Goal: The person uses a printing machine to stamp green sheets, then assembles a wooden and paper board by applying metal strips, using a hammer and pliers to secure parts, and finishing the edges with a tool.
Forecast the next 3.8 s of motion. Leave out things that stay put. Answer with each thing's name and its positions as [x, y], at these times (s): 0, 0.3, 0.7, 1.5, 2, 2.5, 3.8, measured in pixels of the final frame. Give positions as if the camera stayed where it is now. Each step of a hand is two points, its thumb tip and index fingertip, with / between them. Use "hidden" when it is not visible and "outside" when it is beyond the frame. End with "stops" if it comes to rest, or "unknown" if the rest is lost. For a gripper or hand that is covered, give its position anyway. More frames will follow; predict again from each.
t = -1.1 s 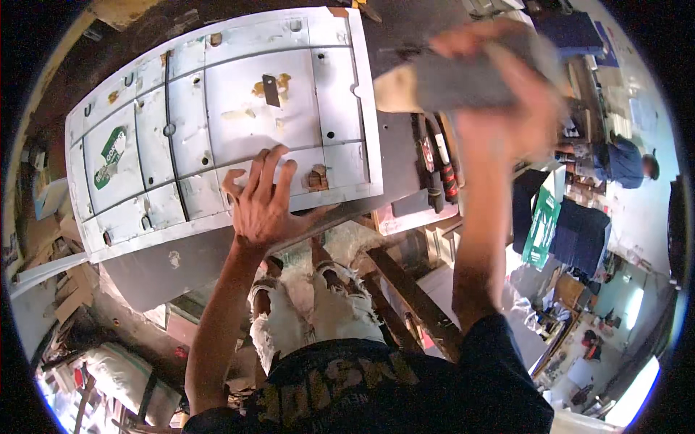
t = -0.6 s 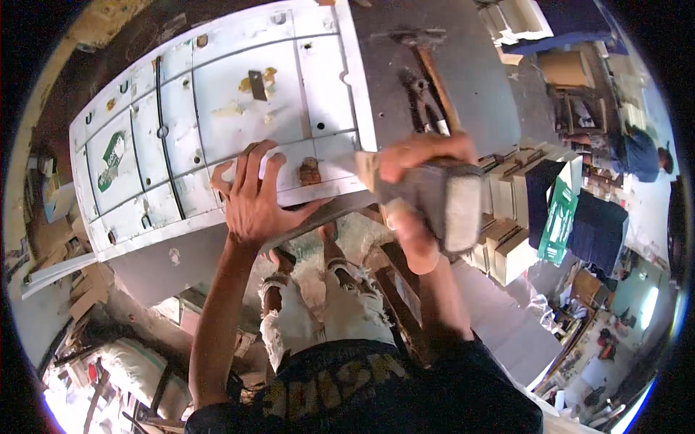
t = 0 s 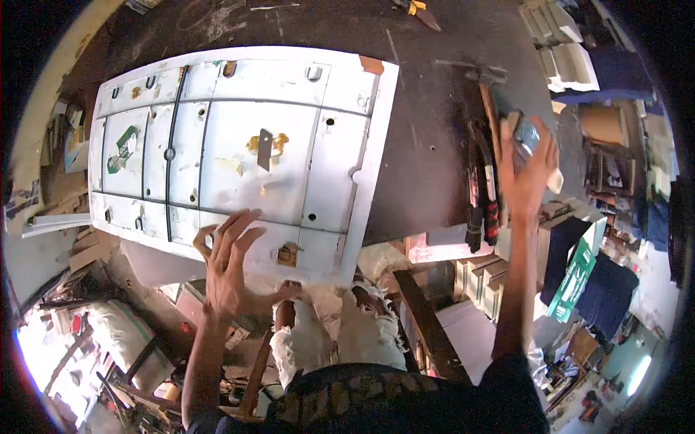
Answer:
yellow and black cutting pliers: [416, 10] [416, 10] [405, 37] [368, 129] [365, 134] [449, 145] [420, 243]
left hand: [290, 281]/[260, 229] [335, 212]/[336, 161] [302, 209]/[297, 174] [227, 247]/[213, 215] [224, 250]/[210, 219] [231, 248]/[216, 218] [222, 243]/[203, 214]
right hand: [498, 131]/[521, 122] [470, 179]/[481, 161] outside [420, 79]/[371, 30] [400, 85]/[413, 68] [512, 78]/[472, 29] [448, 209]/[427, 158]

